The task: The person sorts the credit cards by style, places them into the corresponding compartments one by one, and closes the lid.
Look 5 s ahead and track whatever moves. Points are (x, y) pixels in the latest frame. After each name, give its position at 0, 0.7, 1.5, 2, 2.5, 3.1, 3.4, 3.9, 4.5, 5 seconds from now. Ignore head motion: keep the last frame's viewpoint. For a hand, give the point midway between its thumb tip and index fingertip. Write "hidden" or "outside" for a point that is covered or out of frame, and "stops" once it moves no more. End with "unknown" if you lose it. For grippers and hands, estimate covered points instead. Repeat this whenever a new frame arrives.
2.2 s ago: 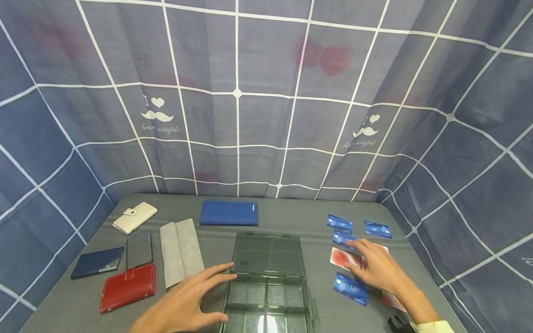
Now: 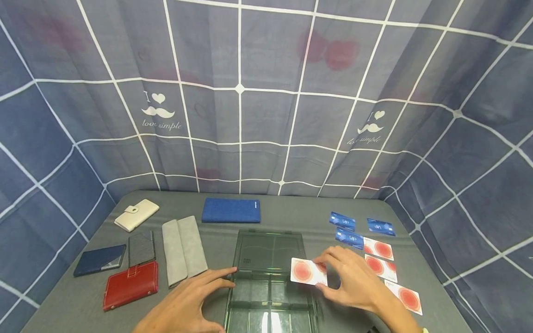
white card with red circle: (308, 272) (293, 289) (287, 288) stops
right hand: (316, 278) (297, 293) (291, 296) (299, 289) (333, 268) (370, 267) (383, 271) stops

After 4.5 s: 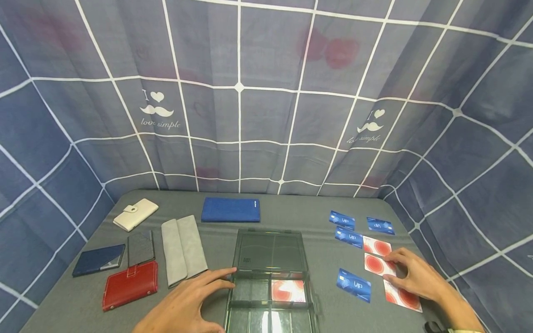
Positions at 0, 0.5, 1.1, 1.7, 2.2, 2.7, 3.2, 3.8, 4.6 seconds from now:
white card with red circle: (380, 265) (379, 266) (365, 264) (340, 270) (317, 282) (301, 286) (292, 287) (287, 287) (288, 289)
right hand: (385, 273) (384, 274) (368, 270) (343, 276) (320, 287) (303, 289) (294, 291) (287, 294) (304, 288)

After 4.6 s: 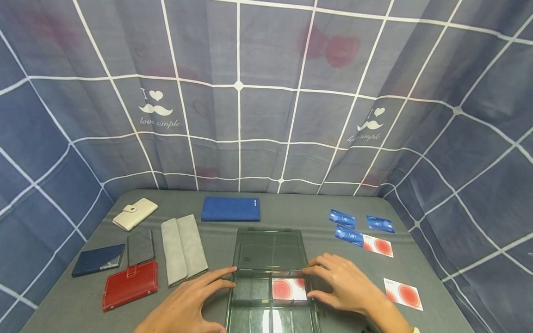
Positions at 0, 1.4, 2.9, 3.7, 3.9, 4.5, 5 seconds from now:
blue VIP card: hidden (355, 282) (349, 281) (315, 301) (309, 309) (295, 319) (291, 319)
right hand: (305, 287) (359, 291) (355, 288) (322, 307) (317, 315) (300, 323) (296, 325)

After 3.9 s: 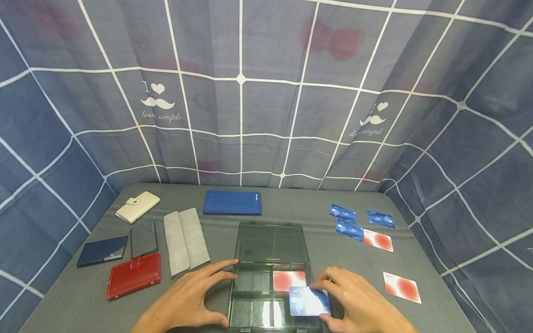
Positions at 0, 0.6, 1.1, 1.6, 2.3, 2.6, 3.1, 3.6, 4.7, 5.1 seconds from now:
blue VIP card: (309, 302) (295, 310) (292, 311) stops
blue VIP card: (350, 230) (350, 230) (350, 230) (350, 230) (350, 230) (350, 230) (350, 230) (350, 229) (344, 238) (340, 245)
right hand: (317, 307) (301, 315) (296, 317) (297, 317) (328, 266) (342, 249) (353, 236) (355, 235) (348, 241) (345, 248)

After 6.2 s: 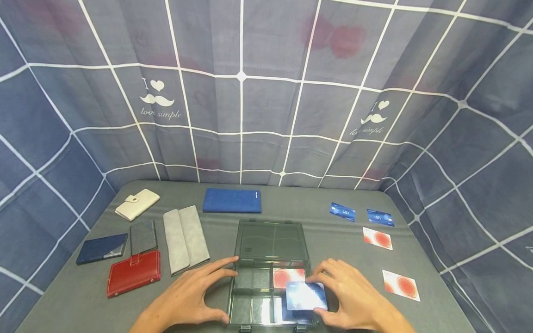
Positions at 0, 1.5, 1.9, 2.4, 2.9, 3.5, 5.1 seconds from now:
blue VIP card: (306, 296) (291, 308) stops
right hand: (311, 300) (295, 316) (299, 311) (326, 273) (356, 250) (374, 241) (383, 244)

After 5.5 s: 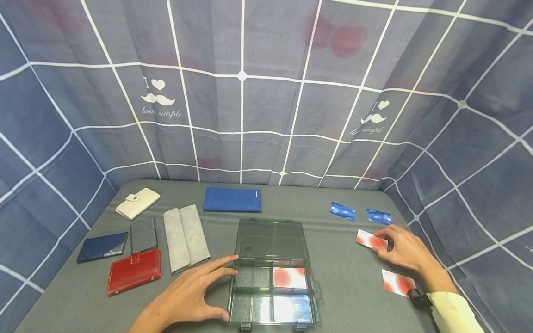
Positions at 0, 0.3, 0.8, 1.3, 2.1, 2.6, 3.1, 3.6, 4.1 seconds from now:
white card with red circle: (371, 241) (359, 243) (328, 249) (303, 257) (266, 270) (260, 273) (253, 273) (251, 275) (250, 277)
right hand: (376, 245) (363, 247) (333, 253) (305, 260) (268, 274) (263, 275) (256, 276) stops

